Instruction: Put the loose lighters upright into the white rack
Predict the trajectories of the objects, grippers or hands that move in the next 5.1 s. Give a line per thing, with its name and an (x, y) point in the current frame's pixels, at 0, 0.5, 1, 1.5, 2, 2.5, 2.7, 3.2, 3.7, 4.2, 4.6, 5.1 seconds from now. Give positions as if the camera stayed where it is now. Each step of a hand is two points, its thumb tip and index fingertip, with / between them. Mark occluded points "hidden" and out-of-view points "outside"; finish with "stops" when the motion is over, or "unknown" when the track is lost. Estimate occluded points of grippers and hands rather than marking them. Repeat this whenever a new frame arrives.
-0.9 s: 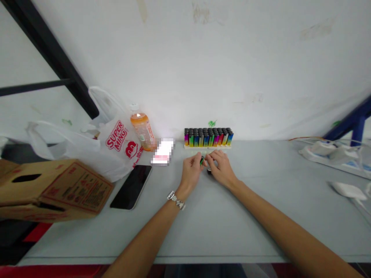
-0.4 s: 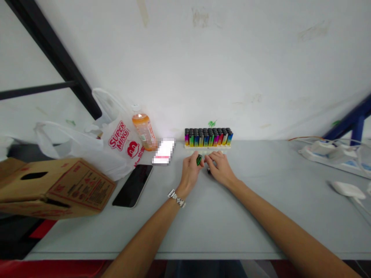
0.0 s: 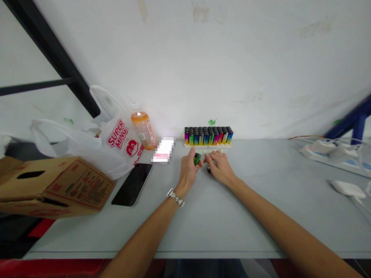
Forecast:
green lighter: (197, 159) (198, 160) (195, 161) (187, 139) stops
yellow lighter: (210, 170) (210, 170) (210, 170) (210, 170) (210, 170) (210, 170) (210, 170) (219, 163) (219, 152) (221, 155) (217, 152) (218, 153)
left hand: (195, 147)/(201, 165) (198, 153)/(199, 166) (183, 145)/(198, 161) (165, 146)/(178, 152) unknown
right hand: (205, 156)/(205, 165) (205, 156)/(205, 165) (195, 155)/(196, 154) (183, 136)/(181, 134) (182, 136)/(181, 135) (185, 137)/(184, 134) (199, 149)/(193, 142) (214, 167)/(214, 165) (212, 144)/(211, 159) (217, 148)/(215, 161) (206, 152)/(211, 158) (210, 155)/(213, 164)

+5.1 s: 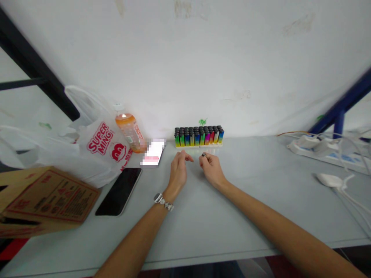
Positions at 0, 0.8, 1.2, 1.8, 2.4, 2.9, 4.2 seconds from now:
yellow lighter: (204, 156) (214, 144) (215, 138) (214, 138) hidden hidden hidden
left hand: (183, 151)/(191, 161) (188, 151)/(195, 163) (188, 151)/(195, 163) (188, 151)/(195, 163) (204, 152)/(200, 136) (204, 147)/(200, 129) (205, 145)/(201, 127)
right hand: (200, 156)/(203, 166) (208, 145)/(209, 146) (213, 136)/(213, 134) (214, 135)/(213, 134) (209, 142)/(210, 127) (202, 141)/(202, 129) (215, 140)/(216, 124)

